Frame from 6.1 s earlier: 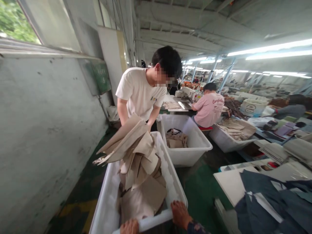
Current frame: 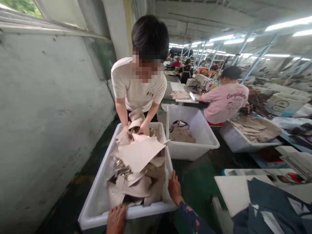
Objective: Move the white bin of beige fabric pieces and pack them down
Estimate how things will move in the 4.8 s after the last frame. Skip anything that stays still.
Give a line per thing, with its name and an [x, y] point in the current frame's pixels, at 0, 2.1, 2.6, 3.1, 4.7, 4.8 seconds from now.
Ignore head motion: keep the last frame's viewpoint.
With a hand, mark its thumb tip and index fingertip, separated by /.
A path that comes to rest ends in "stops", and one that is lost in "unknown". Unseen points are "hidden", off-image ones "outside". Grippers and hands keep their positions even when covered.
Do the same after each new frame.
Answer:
white plastic bin: [132, 177] hidden hidden [130, 174] [130, 169] [131, 170]
pile of beige fabric pieces: [136, 170] [134, 162] [140, 164] [136, 172] [132, 166] [129, 166]
right hand: [172, 179]/[174, 171] [132, 142]/[134, 135] [127, 150]/[128, 146] [127, 194]/[125, 181] [133, 195]/[135, 181] [128, 176]/[132, 172]

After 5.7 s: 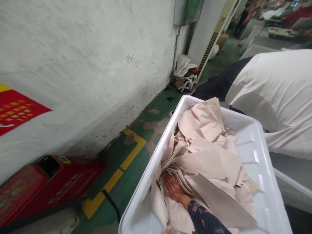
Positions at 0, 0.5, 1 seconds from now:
white plastic bin: [194, 184] [194, 184] [203, 206]
pile of beige fabric pieces: [202, 169] [202, 178] [207, 194]
right hand: [164, 195]/[164, 179] [192, 220]/[185, 204] outside

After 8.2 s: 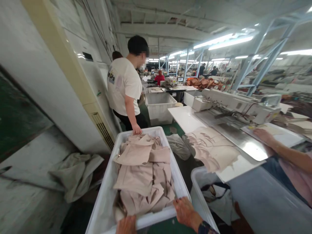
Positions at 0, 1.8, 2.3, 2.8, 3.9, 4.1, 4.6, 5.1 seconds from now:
white plastic bin: [140, 182] [139, 125] [139, 122] [138, 120] [137, 118] [138, 119] [139, 121] [138, 122]
right hand: [179, 207]/[174, 201] [160, 131]/[157, 129] [159, 127]/[156, 126] [157, 124]/[154, 124] [156, 121]/[153, 120] [156, 123]/[154, 121] [155, 122]/[153, 119] [148, 113]/[149, 115]

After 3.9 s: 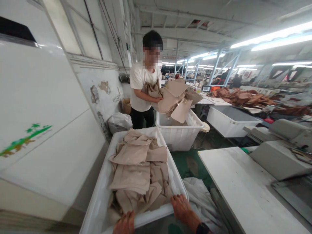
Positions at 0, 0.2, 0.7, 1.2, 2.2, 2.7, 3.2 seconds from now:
white plastic bin: [134, 182] [135, 185] [136, 189] [135, 188] [136, 184] [134, 183] [137, 182]
right hand: [177, 206]/[171, 198] [177, 207]/[171, 199] [174, 211]/[171, 201] [159, 192]/[162, 197] [145, 205]/[139, 207] [129, 168]/[130, 153] [124, 174]/[122, 162]

